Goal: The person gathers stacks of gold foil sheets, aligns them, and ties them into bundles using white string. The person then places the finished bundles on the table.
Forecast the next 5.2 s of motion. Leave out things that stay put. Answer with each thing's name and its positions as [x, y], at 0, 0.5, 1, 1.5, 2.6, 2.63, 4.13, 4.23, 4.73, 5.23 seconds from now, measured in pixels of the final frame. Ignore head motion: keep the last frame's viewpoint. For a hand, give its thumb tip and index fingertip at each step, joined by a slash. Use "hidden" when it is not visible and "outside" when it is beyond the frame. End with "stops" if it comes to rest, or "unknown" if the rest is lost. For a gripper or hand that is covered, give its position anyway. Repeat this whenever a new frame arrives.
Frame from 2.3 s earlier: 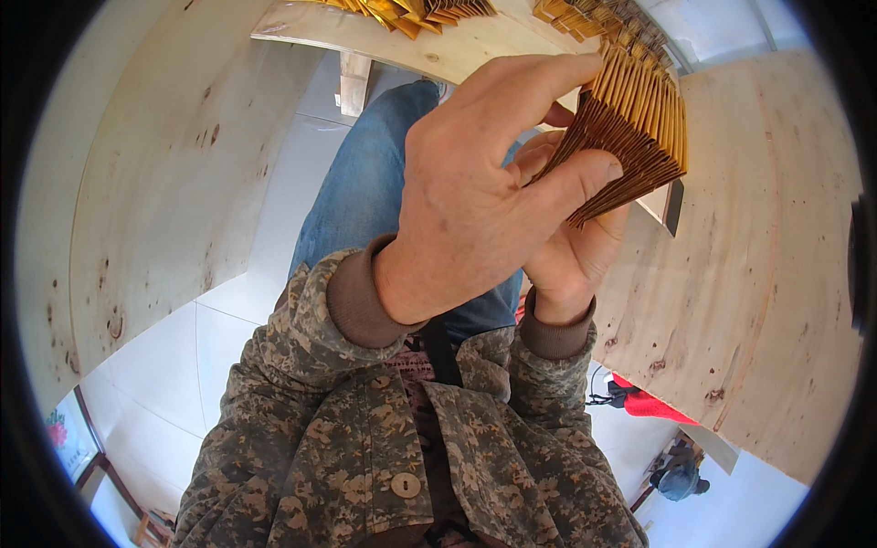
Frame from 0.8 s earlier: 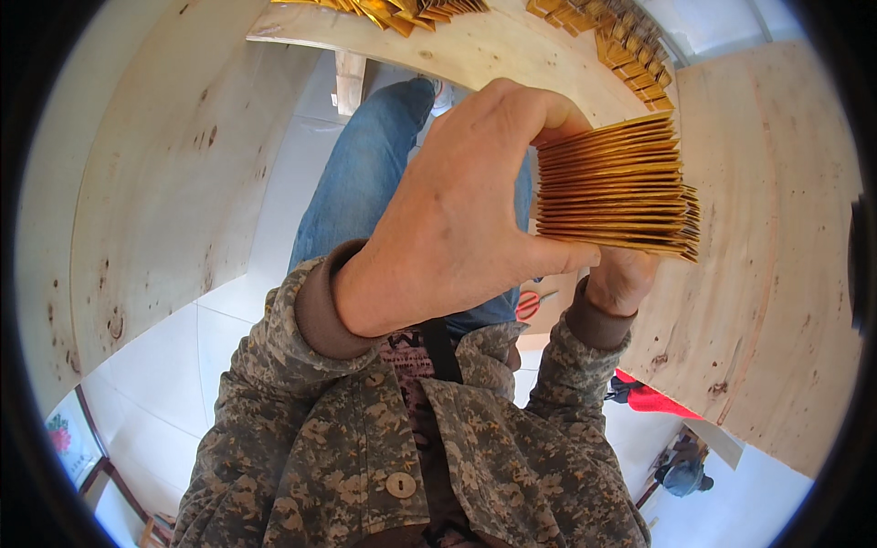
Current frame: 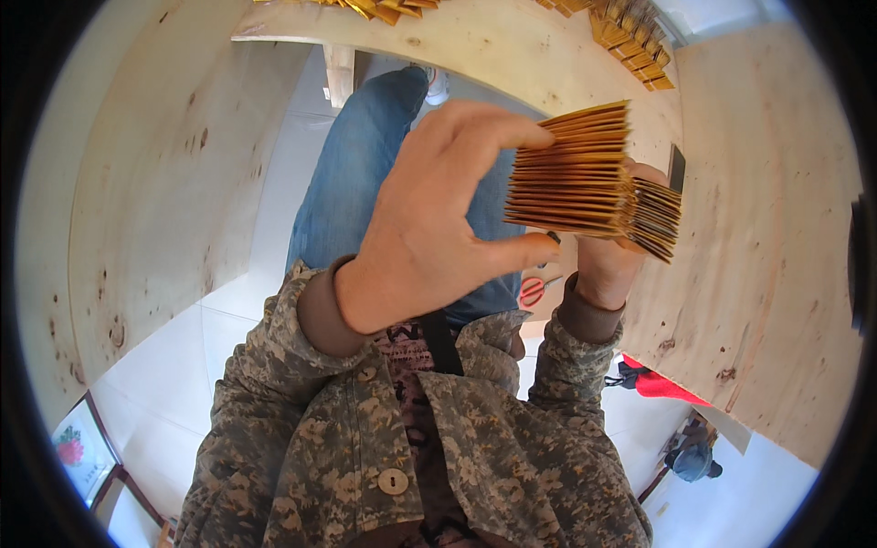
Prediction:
stack of folded gold foil sheets: [592, 178] [536, 237] [550, 238] [555, 245] [544, 239] [543, 239] [552, 239] stops
left hand: [539, 251]/[538, 138] [495, 271]/[495, 203] [507, 277]/[510, 199] [510, 278]/[511, 206] [510, 277]/[517, 192] [511, 277]/[516, 192] [506, 277]/[509, 206] [507, 277]/[509, 206] [510, 269]/[508, 203] [511, 270]/[508, 193]
right hand: [571, 224]/[618, 170] [525, 267]/[562, 226] [535, 267]/[579, 227] [539, 272]/[584, 228] [537, 270]/[571, 222] [537, 270]/[571, 221] [538, 271]/[581, 221] stops

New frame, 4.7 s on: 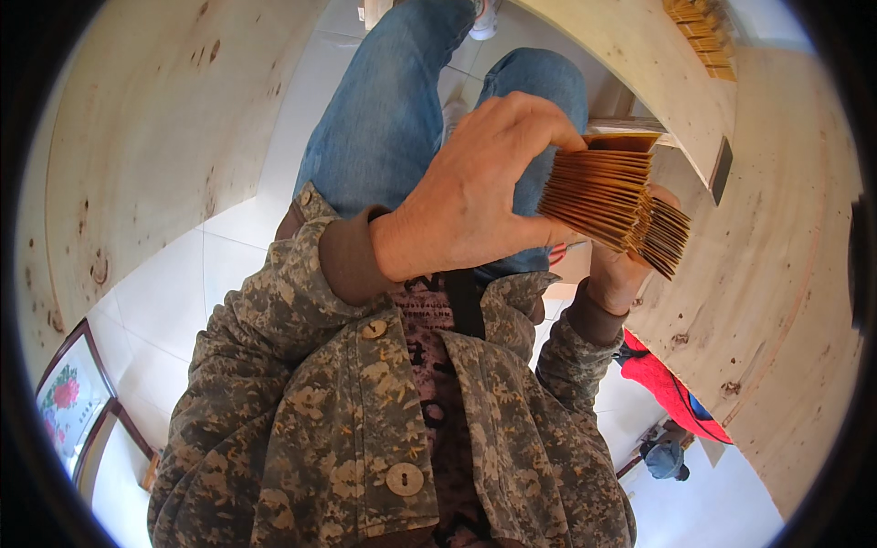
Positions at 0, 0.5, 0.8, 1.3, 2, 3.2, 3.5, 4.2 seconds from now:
stack of folded gold foil sheets: [612, 200] [613, 197] [622, 193] [674, 193] [676, 194] [683, 210] [687, 223] [686, 223]
left hand: [561, 227]/[576, 149] [562, 228]/[579, 137] [577, 236]/[607, 121] [604, 266]/[617, 107] [640, 261]/[673, 137] [636, 267]/[662, 162] [636, 290]/[662, 182] [628, 288]/[644, 179]
right hand: [590, 233]/[641, 187] [593, 232]/[637, 183] [601, 232]/[636, 180] [639, 234]/[639, 165] [656, 208]/[634, 148] [663, 214]/[642, 151] [663, 216]/[640, 150] [654, 237]/[648, 167]

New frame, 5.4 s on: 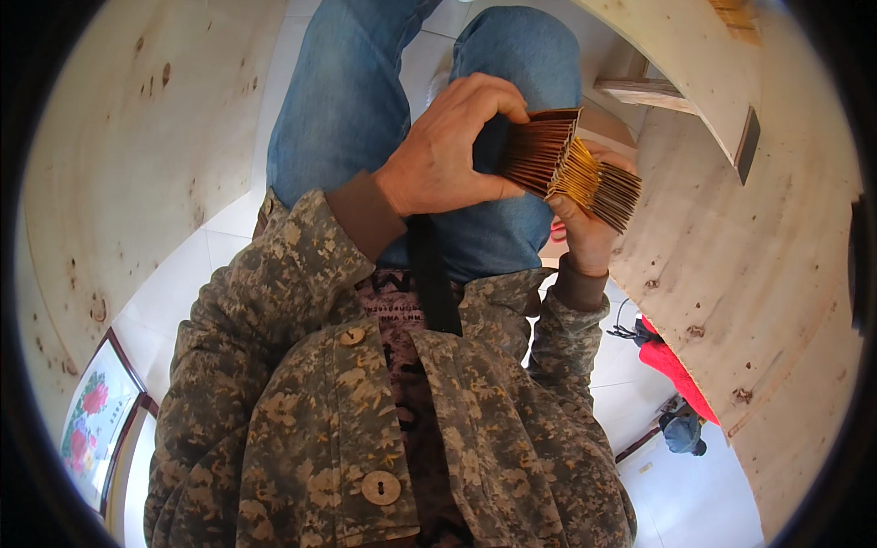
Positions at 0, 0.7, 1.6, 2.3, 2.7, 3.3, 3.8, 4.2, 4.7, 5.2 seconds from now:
stack of folded gold foil sheets: [570, 167] [561, 168] [560, 164] [588, 172] [646, 217] [639, 230] [635, 242] [620, 249] [606, 242] [599, 242]
right hand: [544, 196]/[594, 153] [538, 194]/[590, 152] [541, 192]/[590, 151] [569, 201]/[614, 156] [601, 251]/[618, 172] [604, 272]/[598, 185] [627, 273]/[597, 178] [621, 281]/[586, 188] [616, 271]/[572, 178] [607, 271]/[565, 171]

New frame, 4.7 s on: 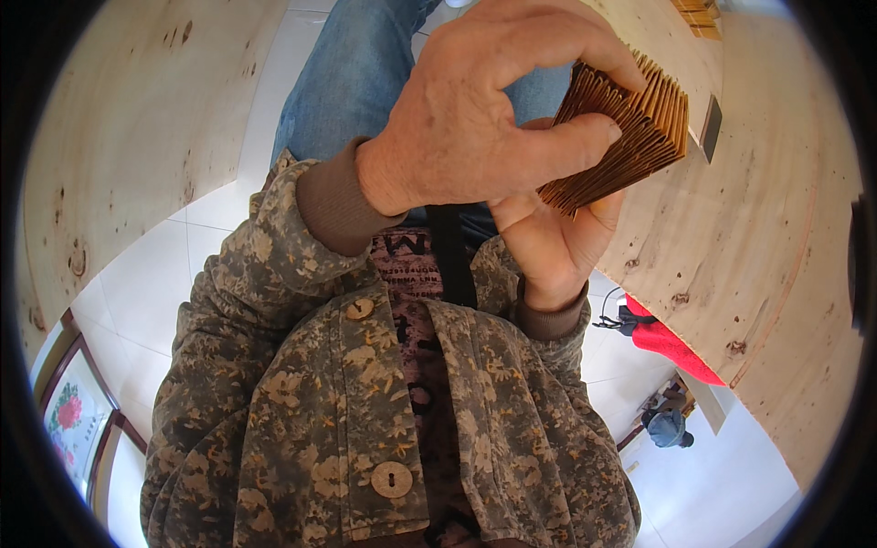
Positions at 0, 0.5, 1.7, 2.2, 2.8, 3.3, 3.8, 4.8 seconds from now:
stack of folded gold foil sheets: [623, 133] [618, 134] [654, 139] [680, 164] [681, 172] [623, 146] [560, 137] [555, 138]
left hand: [604, 126]/[620, 69] [609, 132]/[622, 72] [575, 170]/[599, 79] [609, 233]/[621, 127] [604, 229]/[627, 126] [552, 160]/[569, 103] [512, 146]/[520, 105] [505, 146]/[511, 114]
right hand: [627, 176]/[584, 109] [620, 176]/[575, 108] [629, 198]/[615, 126] [636, 211]/[634, 136] [637, 212]/[652, 154] [595, 176]/[639, 150] [538, 159]/[576, 138] [534, 155]/[577, 138]

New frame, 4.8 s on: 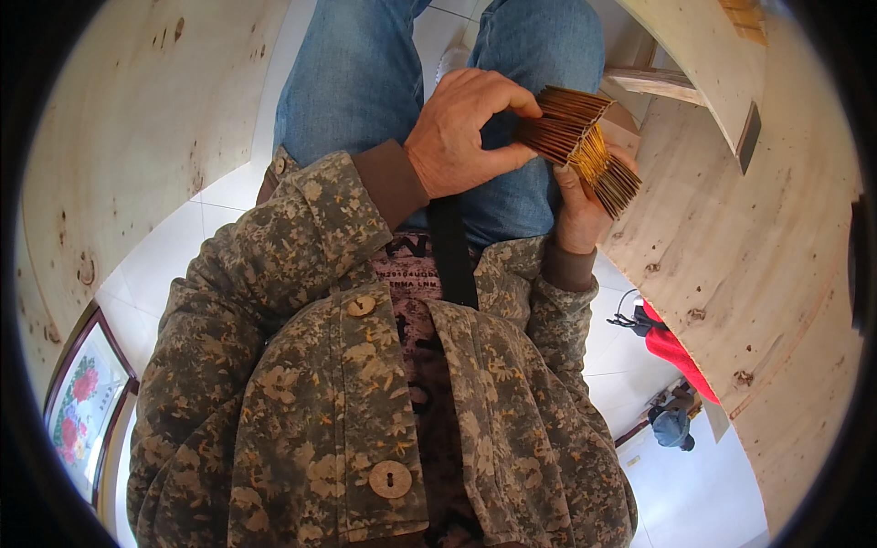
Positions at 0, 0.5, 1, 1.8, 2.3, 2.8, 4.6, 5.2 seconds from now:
stack of folded gold foil sheets: [578, 144] [578, 144] [577, 145] [578, 144] [579, 144] [580, 143] outside outside
left hand: [521, 149]/[529, 115] [524, 148]/[525, 115] [522, 149]/[526, 116] [520, 146]/[523, 116] [521, 147]/[524, 117] [522, 149]/[529, 84] outside outside
right hand: [554, 160]/[604, 143] [552, 160]/[603, 144] [552, 162]/[605, 141] [549, 166]/[606, 139] [550, 167]/[607, 138] [553, 165]/[604, 139] outside outside

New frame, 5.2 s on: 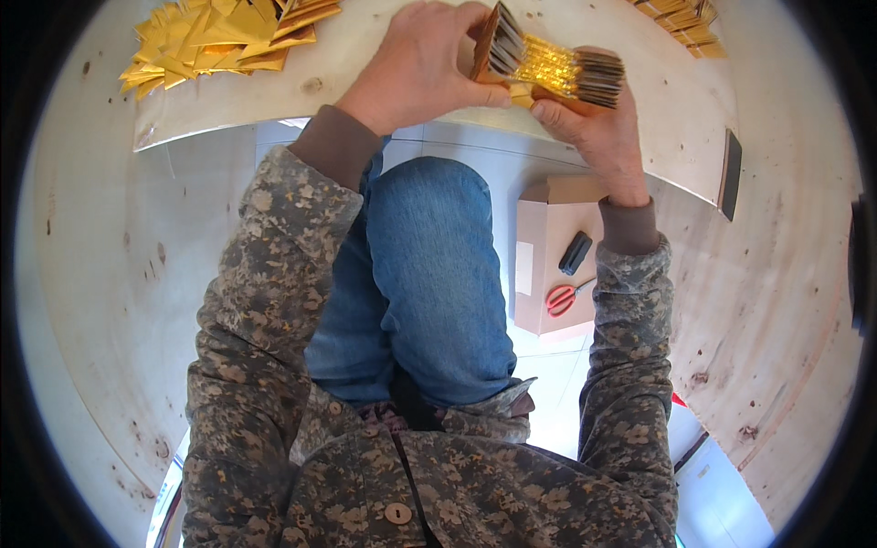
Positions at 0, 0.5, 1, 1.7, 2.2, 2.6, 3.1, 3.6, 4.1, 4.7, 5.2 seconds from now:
stack of folded gold foil sheets: [547, 64] [536, 67] [574, 85] [558, 97] [543, 56] stops
left hand: [493, 101]/[480, 16] [487, 97]/[474, 16] [533, 133]/[507, 38] [522, 148]/[508, 50] [518, 101]/[492, 12] [539, 106]/[510, 16] [543, 117]/[512, 25] [544, 116]/[511, 22] stops
right hand: [529, 104]/[563, 65] [524, 105]/[551, 73] [569, 128]/[599, 65] [576, 134]/[612, 83] [564, 66]/[578, 18] [557, 60]/[566, 5] [555, 65]/[561, 8] [553, 67]/[560, 12] [551, 63]/[560, 15] [553, 67]/[567, 25] [543, 63]/[571, 24]

